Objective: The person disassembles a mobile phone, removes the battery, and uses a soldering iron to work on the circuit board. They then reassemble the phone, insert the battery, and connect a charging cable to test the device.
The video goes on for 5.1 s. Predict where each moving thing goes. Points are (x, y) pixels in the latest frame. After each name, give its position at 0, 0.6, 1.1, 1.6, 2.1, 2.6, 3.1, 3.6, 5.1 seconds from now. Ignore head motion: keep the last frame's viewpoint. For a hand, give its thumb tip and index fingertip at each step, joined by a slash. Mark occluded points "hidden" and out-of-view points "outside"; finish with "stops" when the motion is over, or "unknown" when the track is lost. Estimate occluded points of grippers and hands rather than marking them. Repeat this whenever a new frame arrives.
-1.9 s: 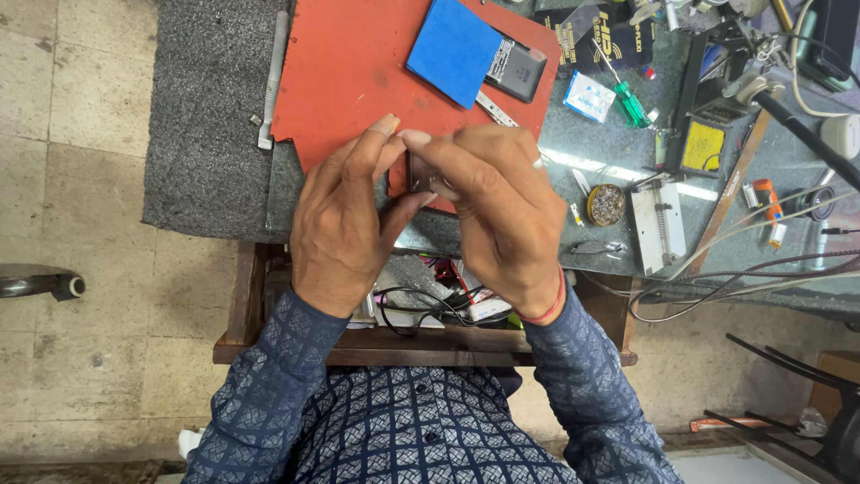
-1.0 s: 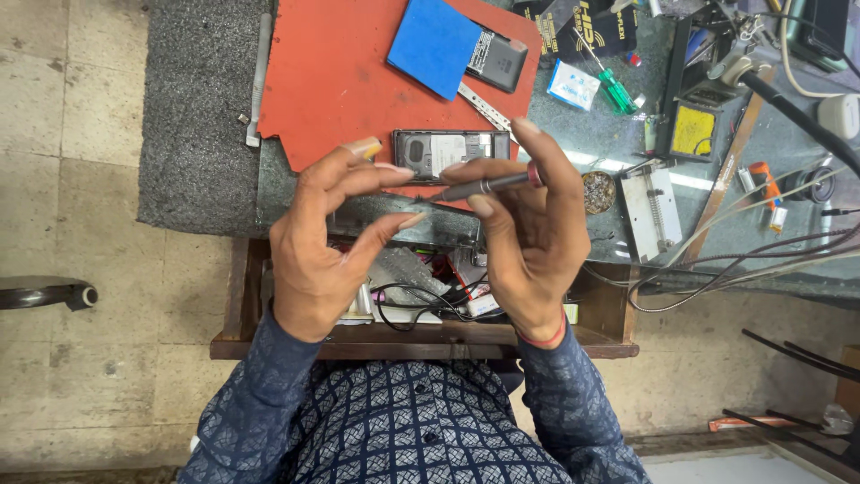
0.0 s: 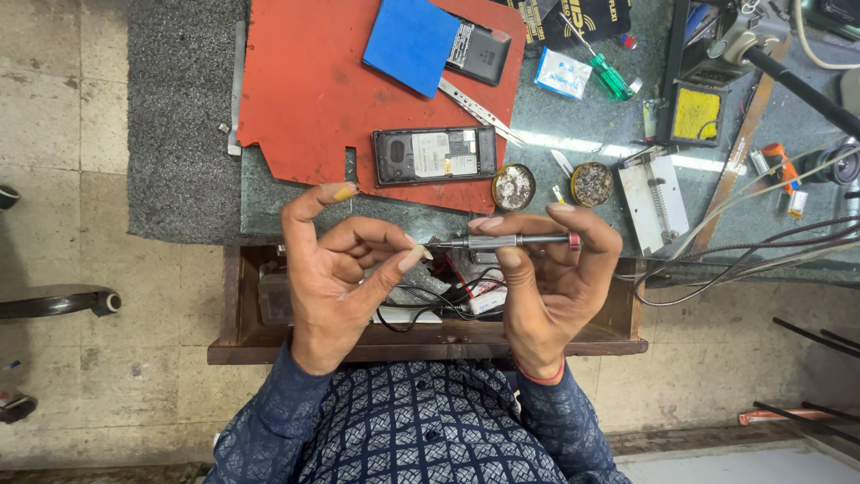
black keypad mobile phone: (434, 155) (434, 155) (434, 155) (418, 155) (414, 156) (412, 157) (408, 158) (402, 160) (437, 155)
silver precision screwdriver with red cap: (504, 242) (495, 243) (432, 146) (348, 104) (310, 105) (324, 103) hidden hidden (596, 95)
blue rectangular pad: (411, 42) (411, 42) (411, 42) (411, 42) (411, 42) (411, 42) (411, 42) (411, 42) outside
left hand: (406, 256)/(349, 188) (402, 257)/(347, 194) (396, 196)/(315, 120) (392, 183)/(315, 102) (393, 185)/(315, 105) (391, 183)/(316, 104) (396, 182)/(321, 105) (395, 182)/(322, 108) (350, 4)/outside
right hand: (509, 244)/(559, 214) (500, 240)/(542, 213) (458, 147)/(491, 93) (388, 114)/(385, 45) (382, 114)/(351, 55) (385, 109)/(349, 61) (393, 109)/(355, 65) (392, 119)/(355, 71) (443, 69)/(470, 16)

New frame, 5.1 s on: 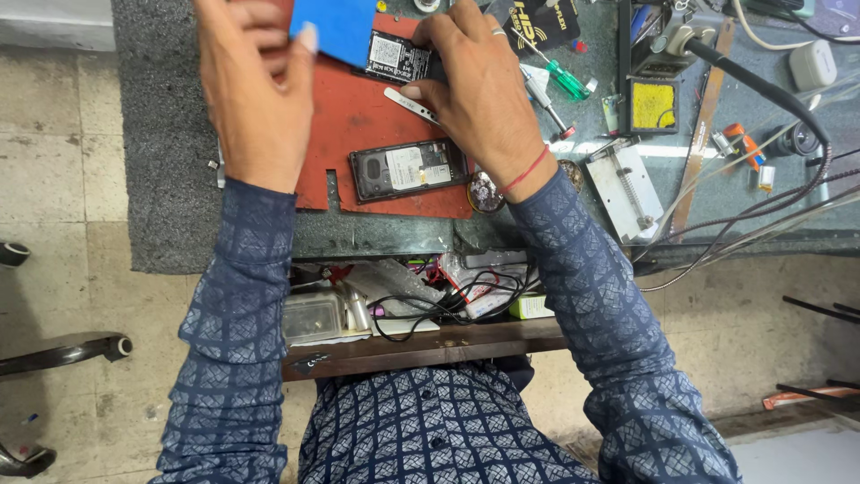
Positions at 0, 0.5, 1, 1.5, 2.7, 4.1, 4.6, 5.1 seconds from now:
black keypad mobile phone: (410, 168) (410, 168) (408, 170) (374, 177) (399, 223) (400, 256) (360, 229) (414, 243)
black phone battery: (399, 58) (392, 59) (427, 59) (487, 159) (401, 232) (415, 256) (397, 253) hidden
black phone back cover: (404, 67) (404, 67) (404, 67) (404, 67) (404, 67) (405, 52) (437, 219) (412, 239)
blue rectangular pad: (333, 23) (314, 26) stops
left hand: (316, 42)/outside (353, 164)/(306, 100) (404, 209)/(350, 112) (382, 211)/(317, 162) (389, 283)/(337, 230) (383, 282)/(305, 232) (311, 231)/(338, 191) (350, 237)/(366, 192)
right hand: (407, 90)/(424, 41) (410, 89)/(416, 45) (458, 64)/(456, 46) (513, 155)/(512, 115) (417, 262)/(409, 237) (441, 80)/(428, 49) (488, 210)/(490, 184) (450, 251)/(457, 228)

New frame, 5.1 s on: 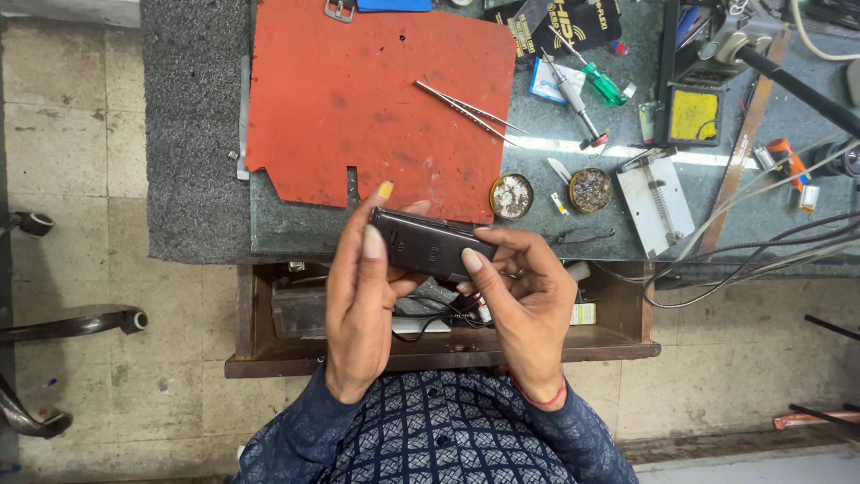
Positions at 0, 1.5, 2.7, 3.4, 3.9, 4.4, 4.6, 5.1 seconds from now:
black keypad mobile phone: (433, 247) (403, 265) (390, 258) (358, 153) (354, 158) (355, 159) (356, 162) (352, 170)
black phone back cover: (433, 247) hidden hidden (358, 154) (354, 158) (355, 159) (356, 162) (356, 168)
white charging cable: hidden hidden (772, 324) (607, 315) (560, 277) stops
left hand: (369, 240)/(386, 192) (419, 272)/(389, 201) (397, 235)/(407, 194) (312, 92)/(387, 104) (307, 96)/(391, 95) (305, 101)/(386, 95) (306, 108)/(383, 97) (301, 125)/(373, 110)
right hand: (470, 259)/(479, 235) (573, 321)/(566, 293) (667, 355)/(672, 350) (487, 307)/(494, 294) (414, 258)/(418, 246) (419, 258)/(422, 245) (421, 258)/(425, 248) (425, 257)/(430, 251)

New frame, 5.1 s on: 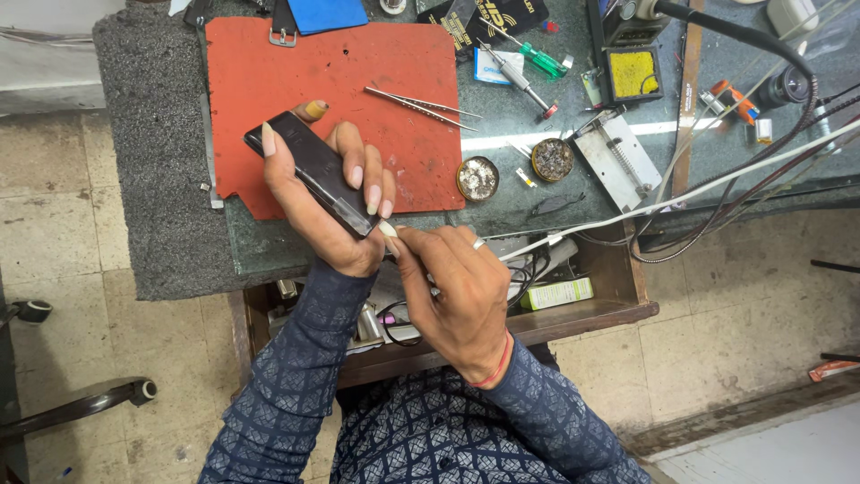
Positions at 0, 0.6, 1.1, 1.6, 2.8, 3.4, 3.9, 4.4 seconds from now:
black keypad mobile phone: (316, 175) (316, 169) (392, 133) (370, 148) (369, 150) (413, 93) stops
white charging cable: (537, 245) (536, 236) (589, 216) (589, 216) (589, 216) (592, 231) (592, 239) (569, 228)
small round tin with white contents: (477, 179) (477, 179) (474, 170) (483, 201) (514, 110) stops
left hand: (258, 139)/(325, 115) (265, 136)/(329, 110) (362, 125)/(356, 88) (338, 123)/(278, 57) (294, 107)/(266, 61) (321, 115)/(290, 55) (327, 115)/(289, 58) (322, 117)/(280, 77)
right hand: (398, 240)/(401, 233) (396, 241)/(401, 227) (473, 175)/(466, 147) (498, 209)/(474, 133) (410, 210)/(426, 161) (433, 136)/(458, 85) (436, 137)/(460, 88) (473, 230)/(459, 203)

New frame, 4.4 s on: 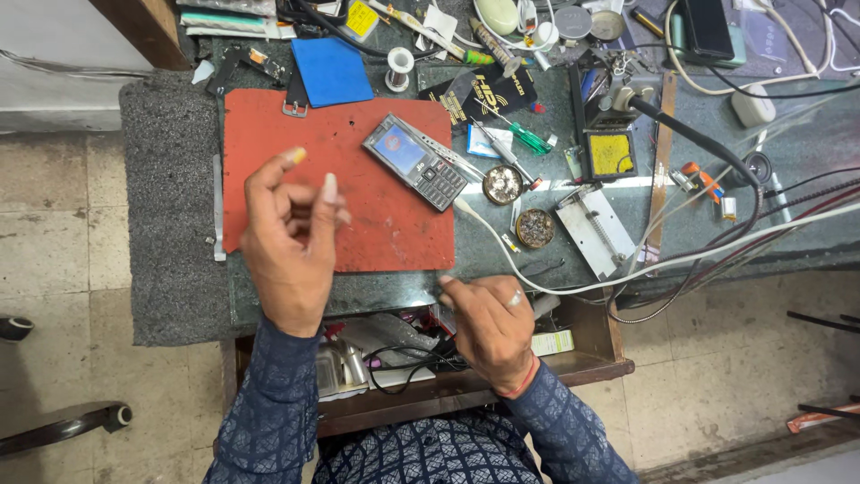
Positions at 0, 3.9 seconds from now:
right hand: (459, 294)/(447, 271) (504, 283)/(504, 260)

